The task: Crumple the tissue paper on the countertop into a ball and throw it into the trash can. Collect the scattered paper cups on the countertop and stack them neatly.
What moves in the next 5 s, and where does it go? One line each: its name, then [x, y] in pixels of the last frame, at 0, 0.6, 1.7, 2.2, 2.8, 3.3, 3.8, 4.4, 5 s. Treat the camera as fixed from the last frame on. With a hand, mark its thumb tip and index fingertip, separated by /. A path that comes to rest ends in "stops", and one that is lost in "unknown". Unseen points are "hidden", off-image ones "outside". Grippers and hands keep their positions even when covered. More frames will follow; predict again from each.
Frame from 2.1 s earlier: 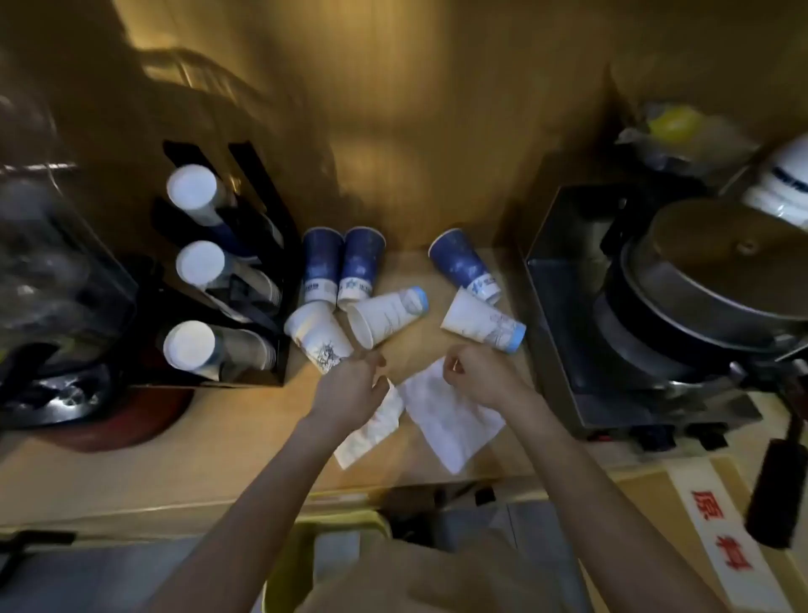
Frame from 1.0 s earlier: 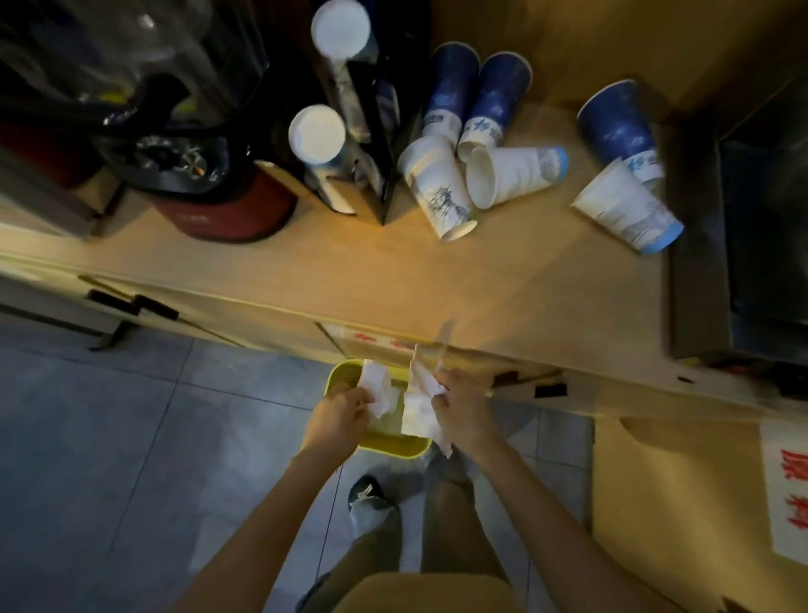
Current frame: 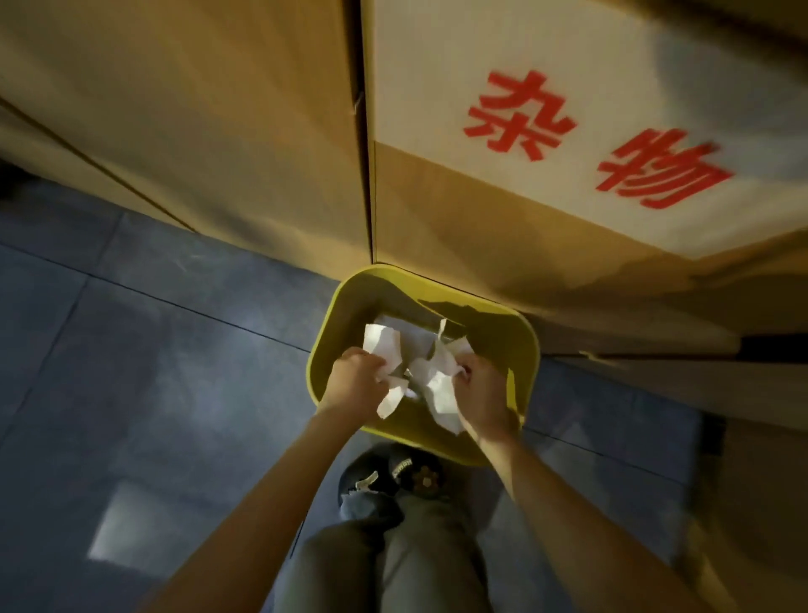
small white tissue: [385, 360] [382, 343] hidden hidden hidden hidden hidden hidden hidden

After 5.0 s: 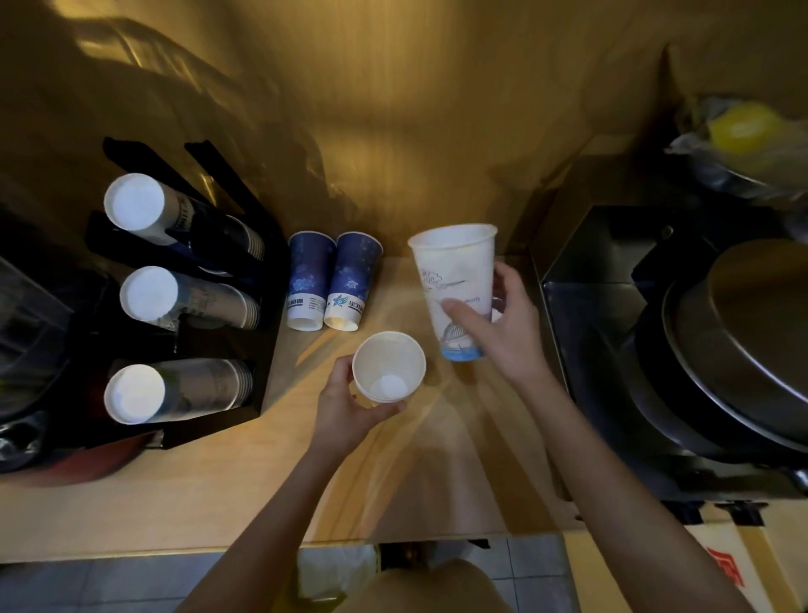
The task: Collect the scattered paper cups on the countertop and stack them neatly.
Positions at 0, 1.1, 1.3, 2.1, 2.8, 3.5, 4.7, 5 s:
white paper cup with statue print: [389, 367] [463, 352] [514, 351] hidden hidden hidden hidden hidden
white paper cup with blue base: [386, 379] [460, 359] [512, 357] stops
white paper cup with blue base: [457, 289] [465, 341] [514, 347] [518, 356] stops
dark blue paper cup: [309, 278] [309, 278] [309, 278] [309, 278] [309, 260] [331, 285] [373, 349] [372, 350]
dark blue paper cup: [352, 279] [352, 279] [352, 279] [352, 279] [354, 276] [384, 253] [372, 318] [376, 333]
left hand: [403, 407]/[367, 359] [478, 383]/[444, 325] [524, 388]/[495, 330] [426, 330]/[424, 325] [324, 291]/[294, 262] [349, 318]/[296, 279] [384, 376]/[360, 339] [380, 378]/[359, 344]
right hand: [444, 304]/[478, 262] [482, 344]/[487, 321] [528, 353]/[540, 325] [489, 289]/[501, 291] [341, 290]/[372, 280] [372, 279]/[388, 271] [379, 341]/[405, 275] [449, 292]/[450, 267]

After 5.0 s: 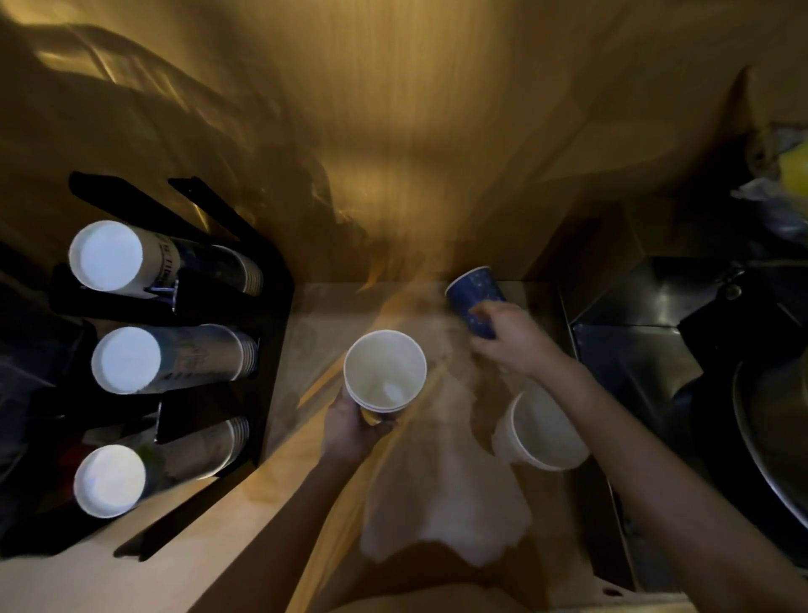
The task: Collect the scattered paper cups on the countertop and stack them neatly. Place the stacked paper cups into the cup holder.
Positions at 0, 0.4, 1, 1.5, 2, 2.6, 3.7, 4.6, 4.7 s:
dark blue paper cup: [381, 394] [379, 397] [382, 394] [381, 390] [357, 364] [64, 292] [15, 189] [143, 251] [143, 254]
dark blue paper cup: [385, 372] [382, 375] [385, 378] [383, 378] [363, 359] [64, 404] hidden hidden hidden
dark blue paper cup: [481, 307] [484, 313] [421, 269] [388, 364] [381, 341] [191, 363] hidden hidden hidden
left hand: [390, 427]/[366, 385] [394, 424]/[375, 407] [392, 426]/[368, 383] [391, 428]/[366, 382] [347, 423]/[323, 360] outside outside [129, 252]/[67, 198] [129, 252]/[70, 199]
right hand: [469, 339]/[470, 308] [472, 333]/[500, 304] [400, 314]/[434, 251] [374, 416]/[401, 312] [393, 292]/[378, 325] outside/[58, 331] [51, 279]/[84, 158] [137, 263]/[148, 206] [136, 263]/[144, 206]

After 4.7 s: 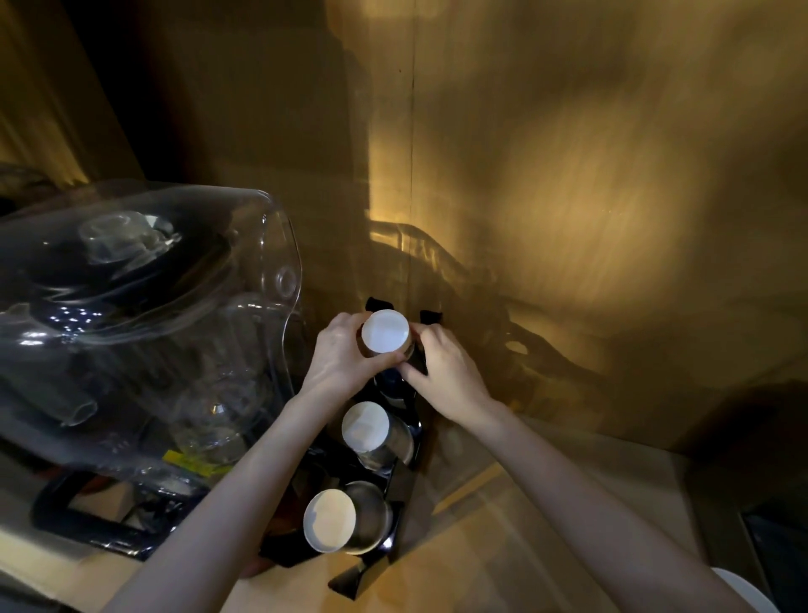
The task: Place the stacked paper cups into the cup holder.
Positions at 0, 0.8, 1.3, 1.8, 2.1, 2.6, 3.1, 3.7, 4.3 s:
white paper cup with blue base: [744, 594] [744, 594] outside [728, 598] [636, 513] [489, 505] [315, 529] [291, 552] [317, 550]
white paper cup with blue base: hidden hidden outside [693, 569] [620, 541] hidden hidden hidden hidden
left hand: [403, 353]/[374, 314] [656, 547]/[630, 484] outside/[674, 610] [643, 526]/outside [591, 498]/[604, 513] [477, 586]/[437, 466] [234, 567]/[272, 463] [317, 553]/[307, 473] [340, 549]/[335, 479]
right hand: [398, 361]/[409, 325] [700, 552]/[712, 496] outside [746, 597]/[735, 567] [680, 545]/[662, 519] [451, 560]/[466, 493] [297, 580]/[352, 485] [316, 557]/[342, 486] [341, 537]/[350, 509]

